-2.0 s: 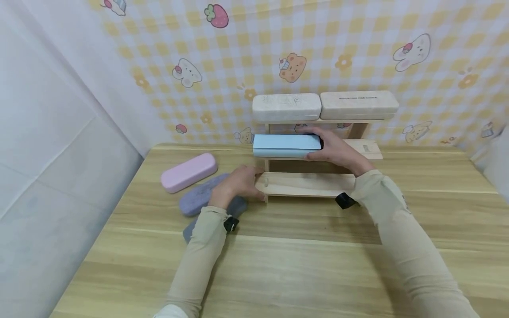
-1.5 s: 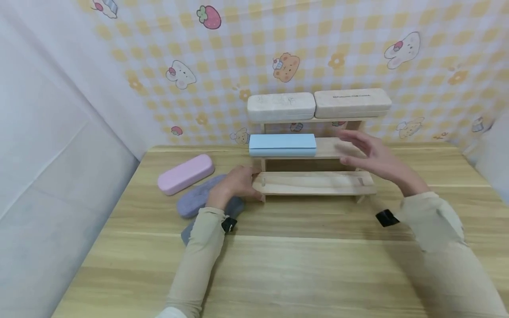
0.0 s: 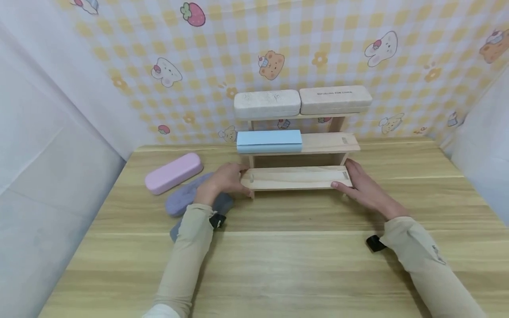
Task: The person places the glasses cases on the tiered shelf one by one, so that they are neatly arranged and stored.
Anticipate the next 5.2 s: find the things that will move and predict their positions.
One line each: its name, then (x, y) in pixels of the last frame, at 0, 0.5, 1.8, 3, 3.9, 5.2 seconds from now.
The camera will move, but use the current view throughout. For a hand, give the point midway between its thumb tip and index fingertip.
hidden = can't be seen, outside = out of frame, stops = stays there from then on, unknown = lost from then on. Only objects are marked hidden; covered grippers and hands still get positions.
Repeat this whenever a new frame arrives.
pink glasses case: (173, 173) (173, 173) (173, 173) (173, 173) (173, 174) (161, 170)
left hand: (248, 181) (246, 180) (135, 159) (145, 178) (155, 183) (144, 184)

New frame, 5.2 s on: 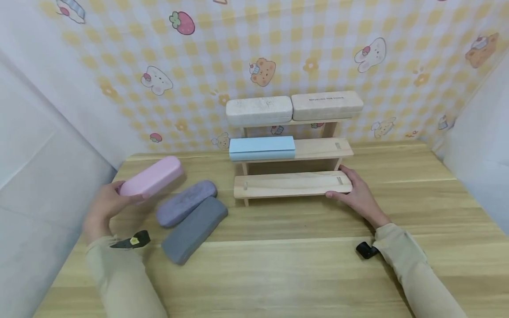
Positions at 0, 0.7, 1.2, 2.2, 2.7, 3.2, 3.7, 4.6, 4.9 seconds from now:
pink glasses case: (151, 179) (153, 175) (163, 173) (199, 152) (242, 147) (276, 150) (286, 151) (311, 140) (319, 140)
left hand: (134, 194) (133, 186) (140, 182) (169, 163) (214, 156) (251, 155) (260, 153) (284, 141) (292, 139)

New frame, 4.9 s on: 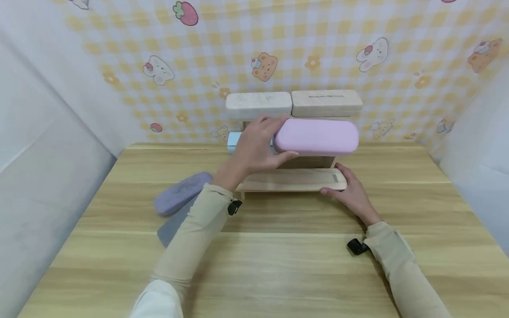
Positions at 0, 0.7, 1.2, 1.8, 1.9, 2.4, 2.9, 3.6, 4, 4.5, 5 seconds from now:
pink glasses case: (317, 137) (331, 132) (330, 136) (332, 140) (331, 140) stops
left hand: (290, 135) (307, 133) (309, 135) (314, 137) (313, 138) (313, 137) (310, 137) (307, 141) stops

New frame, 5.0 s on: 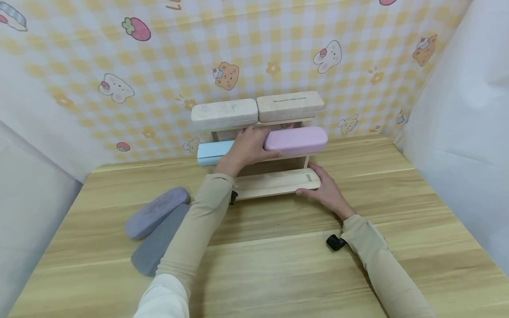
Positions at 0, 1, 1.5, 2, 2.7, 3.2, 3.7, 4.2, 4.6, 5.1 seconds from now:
purple glasses case: (157, 213) (157, 213) (157, 213) (157, 213) (157, 213) (157, 213) (157, 213) (141, 214) (139, 216) (135, 218)
left hand: (275, 144) (257, 146) (209, 161) (149, 188) (124, 211) (119, 223) (123, 225) (134, 226) (136, 225) (137, 223)

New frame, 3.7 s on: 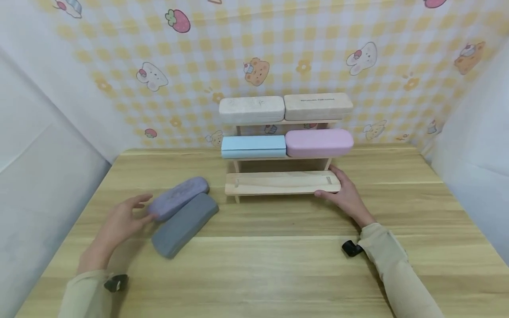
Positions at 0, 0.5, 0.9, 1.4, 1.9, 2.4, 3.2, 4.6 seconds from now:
purple glasses case: (179, 198) (178, 198) (177, 199) (175, 201) (175, 198) (170, 193) (171, 185) (244, 183)
left hand: (149, 207) (158, 209) (160, 209) (161, 207) (163, 207) (155, 202) (152, 194) (225, 184)

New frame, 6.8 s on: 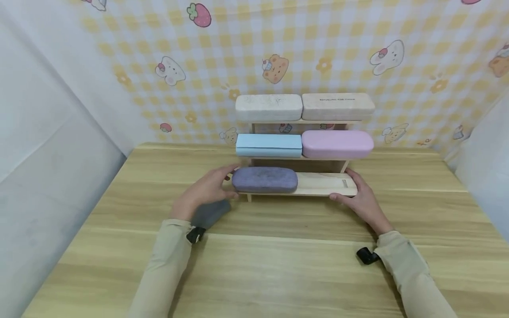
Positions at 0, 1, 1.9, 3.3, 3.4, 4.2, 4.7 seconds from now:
left hand: (236, 180) (182, 211) (170, 229) (178, 233) stops

